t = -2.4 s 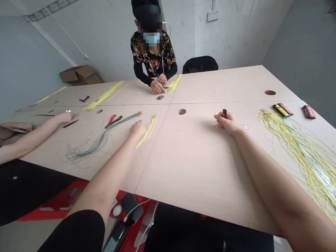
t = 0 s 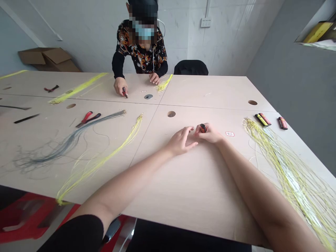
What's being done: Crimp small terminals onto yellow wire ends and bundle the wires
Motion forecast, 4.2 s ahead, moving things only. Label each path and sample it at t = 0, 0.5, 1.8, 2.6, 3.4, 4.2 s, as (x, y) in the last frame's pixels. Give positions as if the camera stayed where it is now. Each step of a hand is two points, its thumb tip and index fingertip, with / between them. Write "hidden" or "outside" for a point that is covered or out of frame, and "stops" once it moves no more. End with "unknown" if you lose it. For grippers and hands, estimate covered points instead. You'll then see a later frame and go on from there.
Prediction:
yellow wire with metal tip: (194, 135) (193, 132) (188, 130) (193, 135) (193, 135) (191, 133)
left hand: (197, 143)/(194, 129) (195, 138)/(191, 131) (178, 122)/(179, 128) (194, 137)/(188, 127) (194, 137)/(189, 140) (191, 134)/(188, 140)

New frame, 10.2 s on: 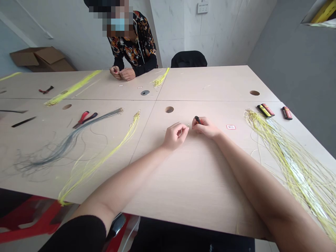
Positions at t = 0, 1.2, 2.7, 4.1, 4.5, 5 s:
orange and black lighter: (197, 121) (193, 128) (189, 129) (196, 122) stops
left hand: (188, 128)/(185, 135) (182, 123)/(181, 131) stops
right hand: (194, 128)/(195, 129) (189, 119)/(193, 129) (184, 125)/(191, 132) (185, 120)/(186, 127) (186, 120)/(186, 123) (184, 122)/(185, 125)

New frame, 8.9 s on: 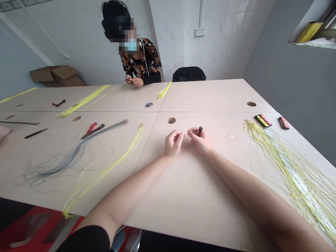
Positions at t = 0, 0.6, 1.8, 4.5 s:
left hand: (184, 132)/(183, 139) (185, 132)/(184, 138) (182, 133)/(185, 141) (189, 140)/(189, 143)

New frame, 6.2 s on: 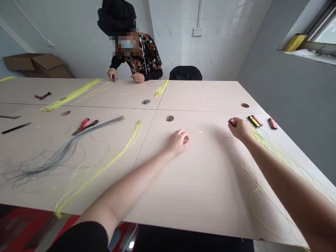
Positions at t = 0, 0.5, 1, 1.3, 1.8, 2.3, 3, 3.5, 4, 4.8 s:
orange and black lighter: (233, 122) (204, 126) (200, 129) (203, 127) (204, 126) (204, 125) (203, 126) (206, 126) (201, 131) (198, 134)
yellow wire with metal tip: hidden hidden hidden hidden (130, 132) (132, 132) (128, 130) (191, 132) (190, 135) (191, 136)
left hand: (187, 141)/(188, 141) (186, 142)/(188, 141) (176, 137)/(176, 137) (138, 130)/(138, 128) (131, 134)/(129, 135) (133, 134)/(130, 136) (127, 130)/(129, 129) (187, 133)/(188, 131) (186, 136)/(189, 131) (187, 137)/(190, 132)
right hand: (231, 125)/(229, 126) (199, 128)/(196, 129) (197, 131)/(197, 133) (199, 129)/(197, 131) (199, 129)/(197, 130) (198, 128)/(197, 129) (198, 129)/(197, 130) (199, 127)/(197, 129) (195, 136)/(192, 137) (192, 138)/(192, 140)

